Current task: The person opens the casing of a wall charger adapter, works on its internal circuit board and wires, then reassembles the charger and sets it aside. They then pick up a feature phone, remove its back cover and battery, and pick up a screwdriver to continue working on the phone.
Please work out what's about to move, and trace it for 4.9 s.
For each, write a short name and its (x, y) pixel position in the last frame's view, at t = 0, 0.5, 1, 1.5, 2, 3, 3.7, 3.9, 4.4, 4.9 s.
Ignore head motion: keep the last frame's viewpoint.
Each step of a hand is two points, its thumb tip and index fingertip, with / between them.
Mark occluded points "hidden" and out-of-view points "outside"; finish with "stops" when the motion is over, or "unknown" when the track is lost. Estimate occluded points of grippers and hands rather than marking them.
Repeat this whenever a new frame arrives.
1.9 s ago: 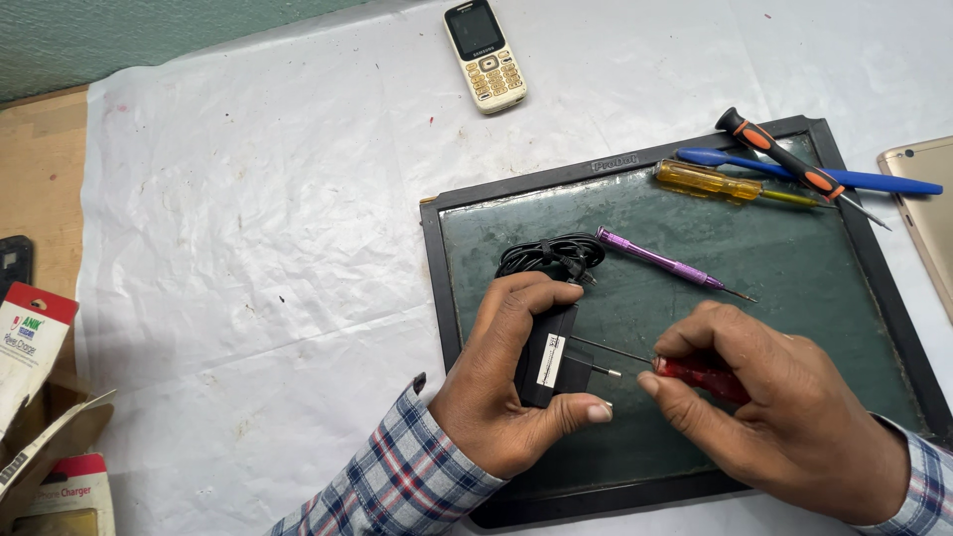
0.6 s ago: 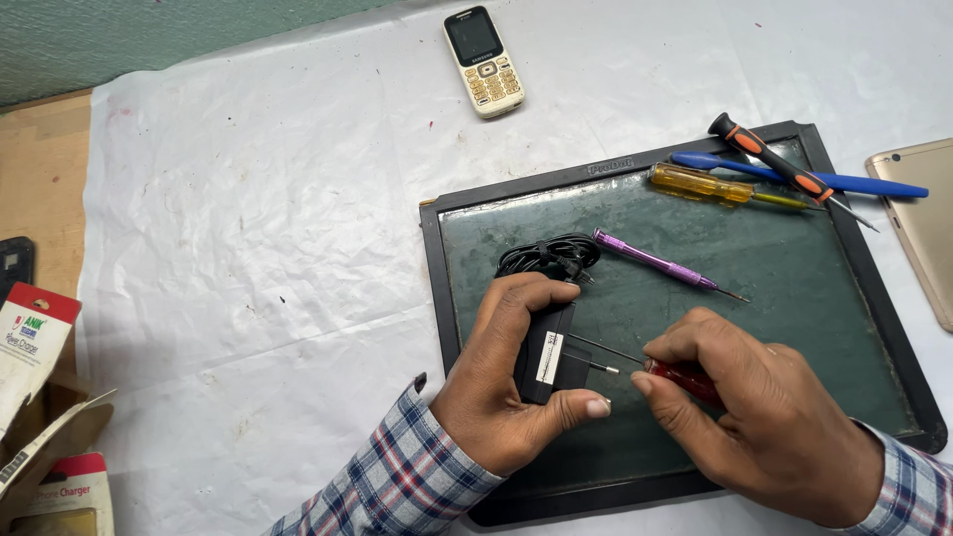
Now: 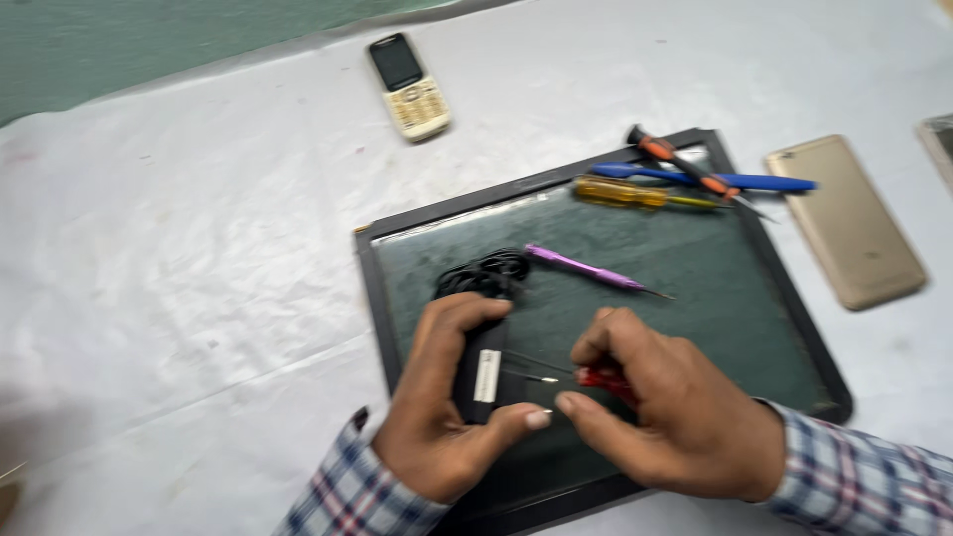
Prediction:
black wall charger with bundled cable: (485, 372) (495, 377) (492, 369) (503, 373) (500, 370) (498, 381) (496, 378) (503, 387) (497, 371) (501, 367)
red-handled screwdriver: (594, 377) (572, 369) (598, 367) (574, 359) (552, 351) (567, 360) (542, 360) (580, 363) (545, 356) (532, 349)
left hand: (544, 416)/(498, 305) (555, 424)/(513, 315) (553, 413)/(509, 306) (563, 423)/(521, 308) (564, 417)/(515, 306) (561, 426)/(517, 313) (559, 422)/(513, 312) (565, 438)/(524, 321) (557, 418)/(504, 308) (561, 415)/(509, 304)
right hand: (571, 408)/(586, 364) (581, 357)/(602, 409) (580, 391)/(596, 351) (588, 351)/(586, 377) (593, 382)/(570, 345) (583, 347)/(563, 361) (590, 398)/(555, 349) (598, 345)/(577, 369) (593, 387)/(567, 357) (585, 393)/(560, 348)

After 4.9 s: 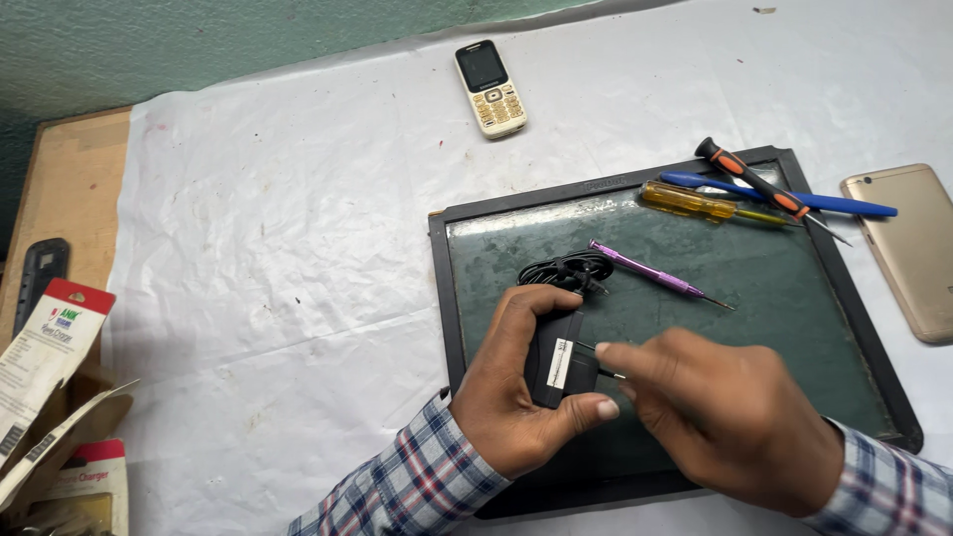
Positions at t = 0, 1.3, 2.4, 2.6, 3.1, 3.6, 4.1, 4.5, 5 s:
black wall charger with bundled cable: (558, 359) (561, 352) (556, 341) (547, 330) (548, 333) (595, 340) (581, 323) (560, 310) (556, 299)
red-handled screwdriver: (588, 347) hidden (695, 329) (727, 316) (743, 308) (713, 334) (677, 363) (679, 370) (673, 361)
left hand: (614, 412)/(571, 300) (514, 349)/(581, 308) (536, 351)/(544, 300) (532, 347)/(531, 298) (525, 322)/(526, 279) (564, 340)/(571, 297) (573, 341)/(567, 265) (539, 320)/(543, 246) (547, 316)/(523, 266)
right hand: (638, 397)/(618, 349) (658, 343)/(647, 289) (658, 341)/(618, 319) (672, 320)/(640, 284) (695, 299)/(667, 293) (624, 392)/(626, 331) (617, 383)/(616, 317) (630, 393)/(617, 288) (633, 373)/(613, 299)

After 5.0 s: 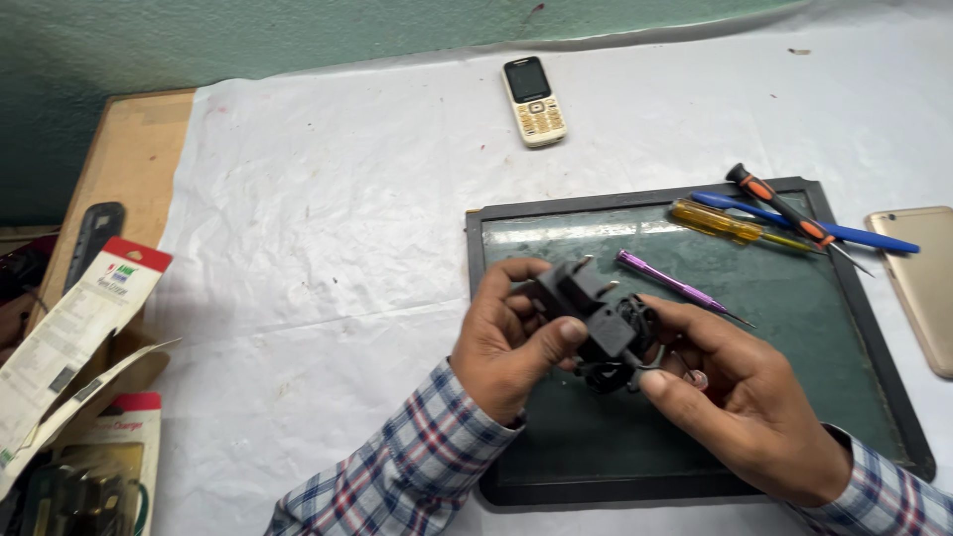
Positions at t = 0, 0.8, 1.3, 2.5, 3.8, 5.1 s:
black wall charger with bundled cable: (584, 308) (645, 309) (635, 315) (585, 324) (569, 331) (573, 329)
red-handled screwdriver: (695, 380) (706, 352) hidden (724, 326) (698, 394) (703, 399)
left hand: (575, 323)/(553, 274) (625, 367)/(623, 333) (617, 357)/(622, 323) (591, 349)/(582, 269) (571, 348)/(558, 272) (577, 344)/(564, 267)
right hand: (655, 387)/(638, 314) (682, 359)/(676, 327) (677, 375)/(663, 338) (709, 338)/(686, 361) (656, 405)/(654, 360) (661, 409)/(657, 366)

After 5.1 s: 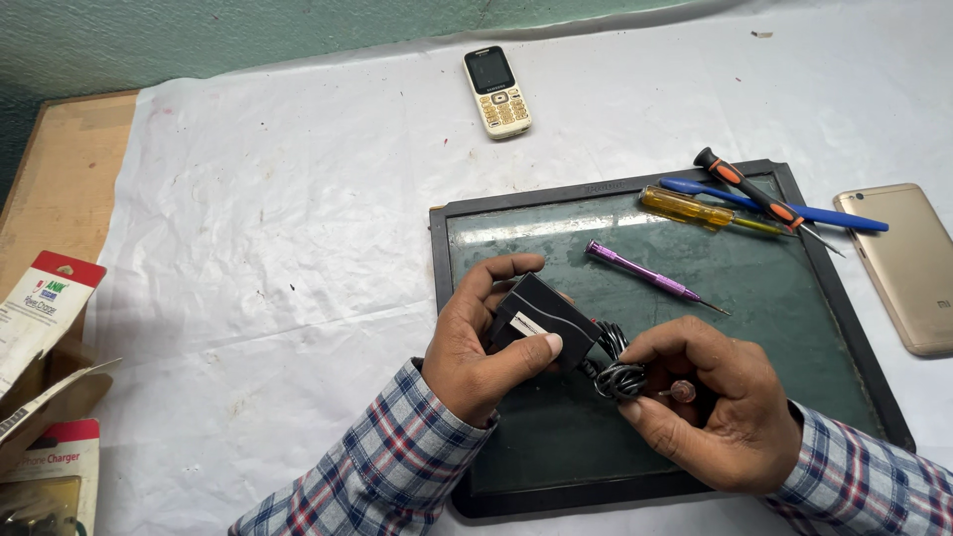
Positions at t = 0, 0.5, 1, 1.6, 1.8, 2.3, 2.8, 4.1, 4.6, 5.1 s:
black wall charger with bundled cable: (546, 326) (551, 316) (561, 319) (560, 321) (560, 324) (561, 321) (561, 319) (551, 321) (551, 320) (608, 330)
red-handled screwdriver: (681, 392) (692, 388) (707, 374) (703, 381) (701, 380) (701, 379) hidden (710, 366) (706, 365) (665, 350)
left hand: (550, 341)/(535, 262) (555, 343)/(538, 256) (541, 323)/(539, 270) (540, 329)/(538, 276) (543, 332)/(537, 278) (540, 332)/(536, 278) (539, 334)/(538, 272) (567, 351)/(536, 304) (565, 347)/(538, 303) (619, 388)/(586, 310)
right hand: (639, 403)/(632, 359) (645, 390)/(645, 356) (674, 367)/(665, 366) (666, 374)/(661, 377) (666, 377)/(660, 377) (666, 372)/(661, 376) (672, 362)/(657, 358) (646, 371)/(678, 298) (652, 362)/(671, 297) (621, 397)/(633, 265)

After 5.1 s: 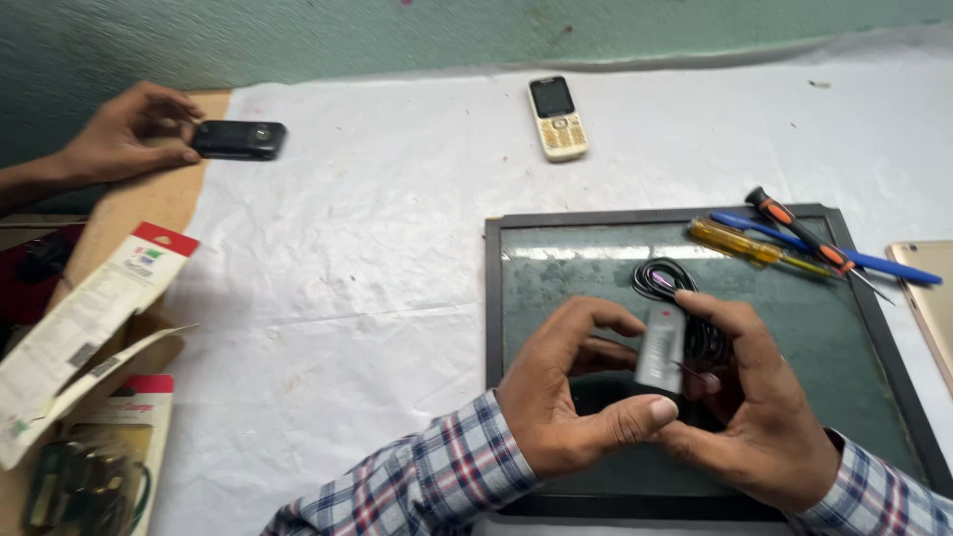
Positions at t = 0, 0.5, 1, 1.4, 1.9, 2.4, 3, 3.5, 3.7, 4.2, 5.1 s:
black wall charger with bundled cable: (660, 351) (687, 336) (659, 181) (624, 125) (632, 117) stops
red-handled screwdriver: (706, 383) (726, 360) (694, 193) (638, 126) (686, 200) (672, 373) (673, 365) (708, 348) (699, 362) (726, 318) (753, 291)
black feature phone: (238, 140) (238, 140) (238, 140) (238, 140) (238, 140) (394, 262) (439, 287) (713, 412) (731, 416) (726, 338) (701, 309)
purple precision screwdriver: (663, 278) (663, 278) (663, 278) (663, 278) (663, 278) (663, 278) (663, 278) (663, 278) (663, 278) (663, 278) (725, 261)
left hand: (664, 410)/(632, 333) (616, 362)/(595, 327) (610, 362)/(594, 331) (609, 367)/(595, 340) (578, 318)/(542, 361) (412, 288)/(375, 216) (441, 293)/(410, 255) (623, 379)/(604, 333) (648, 405)/(634, 358) (628, 424)/(620, 355) (567, 358)/(572, 309)
right hand: (656, 426)/(678, 295) (672, 385)/(692, 280) (660, 232)/(657, 143) (646, 164)/(612, 109) (676, 213)/(675, 230) (636, 382)/(641, 378) (640, 375)/(635, 368) (669, 350)/(644, 316) (657, 367)/(625, 327) (709, 341)/(676, 311) (731, 288)/(747, 252)

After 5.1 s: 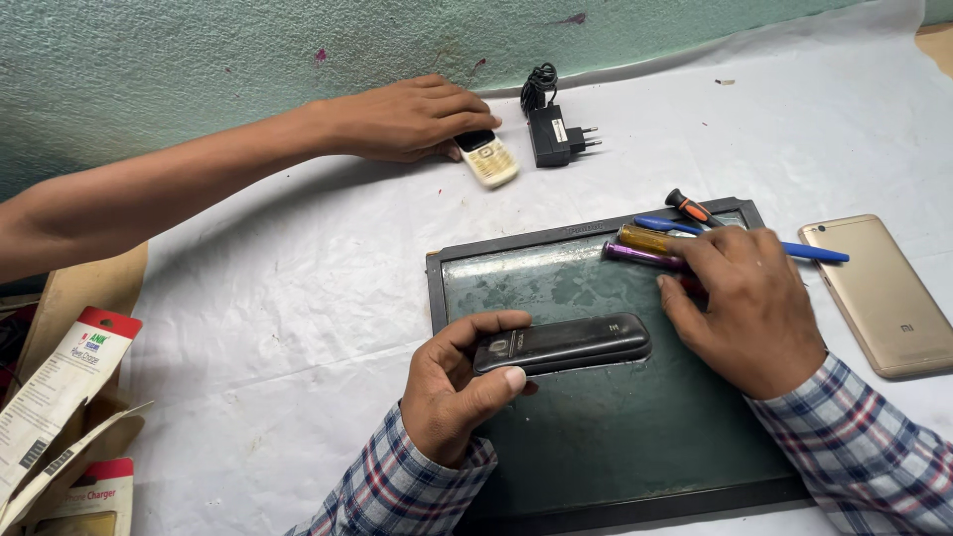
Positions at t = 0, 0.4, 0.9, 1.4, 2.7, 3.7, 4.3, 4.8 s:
black feature phone: (563, 345) (559, 350) (565, 396) (564, 431) (547, 376) (552, 380) (544, 368) (546, 375)
left hand: (515, 376)/(522, 324) (522, 391)/(519, 319) (541, 369)/(570, 378) (566, 376)/(608, 387) (533, 344)/(511, 321) (554, 364)/(505, 317) (561, 396)/(494, 294) (561, 399)/(499, 298)
right hand: (667, 283)/(678, 247) (628, 389)/(600, 312) (622, 390)/(603, 316) (603, 423)/(608, 368) (604, 454)/(570, 365) (618, 455)/(581, 360) (603, 430)/(581, 360) (595, 431)/(579, 371)

